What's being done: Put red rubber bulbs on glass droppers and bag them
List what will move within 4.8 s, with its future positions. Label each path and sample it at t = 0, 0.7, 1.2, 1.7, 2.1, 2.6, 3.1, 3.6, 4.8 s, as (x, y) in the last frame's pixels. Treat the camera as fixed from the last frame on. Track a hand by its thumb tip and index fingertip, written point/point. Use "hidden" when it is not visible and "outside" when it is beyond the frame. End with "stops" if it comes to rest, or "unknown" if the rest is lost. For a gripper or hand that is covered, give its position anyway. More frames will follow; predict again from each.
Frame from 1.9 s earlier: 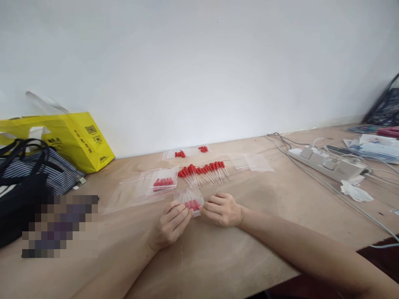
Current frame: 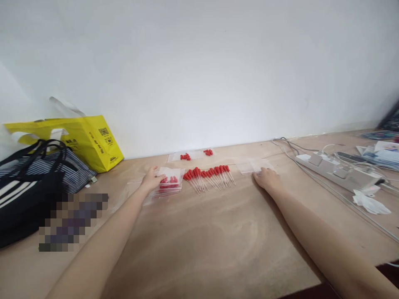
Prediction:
clear zip bag: (264, 166) (199, 203) (198, 221) (195, 219) (197, 215) (197, 215) (197, 216) (197, 213) (204, 217)
glass dropper with red bulb: hidden hidden hidden hidden (229, 173) (229, 182) (228, 194) (213, 207) (210, 217)
left hand: (165, 175)/(158, 167) (166, 202)/(168, 191) (188, 228)/(193, 227) (197, 238)/(204, 211) unknown
right hand: (255, 174)/(261, 174) (206, 223)/(204, 225) (211, 220)/(210, 217) (217, 219)/(214, 218) (222, 172)/(224, 169) unknown

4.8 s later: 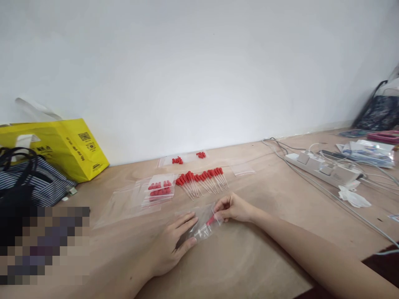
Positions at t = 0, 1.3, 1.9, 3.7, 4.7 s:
glass dropper with red bulb: (205, 226) (197, 219) stops
glass dropper with red bulb: hidden (228, 172) (233, 196) (197, 220) (197, 220)
glass dropper with red bulb: hidden hidden hidden (221, 174) (215, 207)
right hand: (214, 219)/(215, 218) (231, 167)/(228, 162) (234, 190)/(236, 184) (220, 169)/(221, 168) (221, 198)/(224, 195)

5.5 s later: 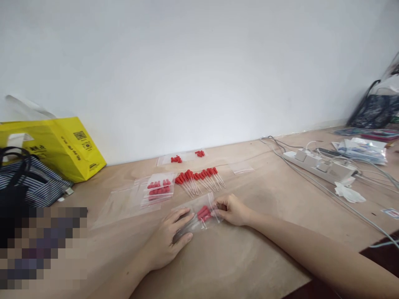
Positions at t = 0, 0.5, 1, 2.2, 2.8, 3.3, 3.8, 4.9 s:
glass dropper with red bulb: hidden hidden (218, 175) (210, 213) (202, 219) (199, 222) stops
glass dropper with red bulb: hidden hidden hidden (218, 177) (218, 177) (218, 177) (218, 175) (210, 215)
left hand: (189, 234)/(195, 215) (188, 229)/(195, 212) (188, 232)/(195, 214) (188, 231)/(196, 214) (189, 231)/(196, 213) (187, 230)/(193, 212) (181, 228)/(191, 215) (187, 232)/(195, 214)
right hand: (213, 215)/(211, 215) (220, 176)/(219, 177) (210, 163)/(212, 161) (219, 208)/(216, 207) (212, 216)/(217, 210) (216, 202)/(216, 204) (212, 174)/(214, 167) (216, 214)/(213, 214)

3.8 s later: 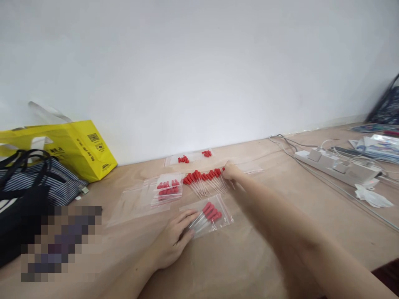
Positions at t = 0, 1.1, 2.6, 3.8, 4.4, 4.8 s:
clear zip bag: (206, 216) (204, 213) (203, 219) (208, 207) (205, 204) (205, 203)
glass dropper with red bulb: (201, 214) (201, 214) (200, 213) (210, 203) (210, 200) hidden
glass dropper with red bulb: (203, 217) (203, 217) (201, 218) (208, 205) (208, 202) hidden
glass dropper with red bulb: (206, 220) (206, 220) (202, 222) (206, 208) (206, 205) hidden
glass dropper with red bulb: (209, 223) (209, 223) (201, 225) (202, 210) (202, 206) hidden
glass dropper with red bulb: (226, 175) (221, 217) (204, 231) (202, 214) (202, 210) hidden
left hand: (191, 228)/(201, 215) (197, 232)/(204, 214) (193, 230)/(204, 223) (205, 232)/(205, 234) (203, 227)/(207, 225) (201, 224)/(204, 224)
right hand: (220, 173)/(221, 167) (226, 215)/(223, 214) (224, 200)/(227, 201) (231, 218)/(222, 219) (225, 209)/(225, 211) (222, 214)/(224, 216)

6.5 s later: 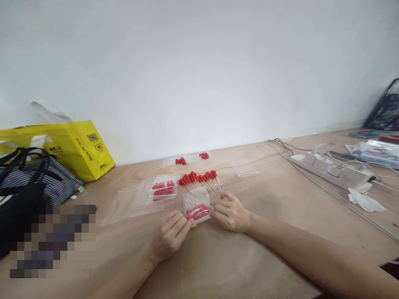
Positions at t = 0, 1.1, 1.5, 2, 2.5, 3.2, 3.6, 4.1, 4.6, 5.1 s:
clear zip bag: (197, 206) (230, 171) stops
clear zip bag: (246, 169) (246, 169) (246, 169) (248, 168) (191, 205) (191, 220) (189, 219) (191, 219) (190, 219) (197, 214)
glass dropper with red bulb: hidden hidden hidden hidden hidden (216, 178) (221, 185) (215, 202) (202, 224) (201, 219)
left hand: (193, 222)/(195, 223) (187, 224)/(195, 221) (187, 223)/(194, 220) (187, 222)/(195, 223) (171, 220)/(178, 213) (201, 237)/(206, 216) (200, 235)/(205, 214) (200, 233)/(202, 209) (201, 232)/(204, 210) (191, 236)/(197, 218)
right hand: (213, 213)/(215, 217) (237, 176)/(239, 178) (236, 173)/(234, 175) (247, 168)/(252, 167) (203, 203)/(207, 200) (213, 174)/(216, 171) (223, 173)/(223, 170) (221, 190)/(223, 190) (208, 222)/(211, 217) (208, 217)/(211, 218)

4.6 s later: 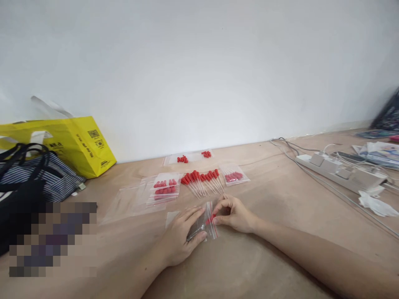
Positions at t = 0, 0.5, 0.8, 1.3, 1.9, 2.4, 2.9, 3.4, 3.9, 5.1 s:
clear zip bag: (195, 223) (201, 217) (201, 219) (199, 218) (200, 217) (199, 217) (198, 219) (198, 219) (198, 220) (198, 213)
glass dropper with red bulb: hidden hidden hidden (202, 175) (234, 194) (217, 210) (202, 226) stops
glass dropper with red bulb: hidden hidden hidden hidden hidden hidden hidden hidden (204, 177) (210, 216)
left hand: (203, 233)/(207, 210) (193, 237)/(199, 218) (192, 235)/(198, 218) (193, 236)/(198, 220) (195, 234)/(198, 219) (191, 234)/(195, 220) (192, 233)/(196, 219) (190, 232)/(195, 220) (186, 232)/(192, 220) (194, 230)/(199, 216)
right hand: (211, 223)/(213, 218) (211, 218)/(214, 219) (215, 193)/(217, 195) (193, 171)/(197, 172) (242, 176)/(243, 181) (228, 196)/(230, 198) (214, 222)/(214, 222) (210, 182)/(212, 183) (199, 170)/(201, 172) (219, 214)/(219, 209)

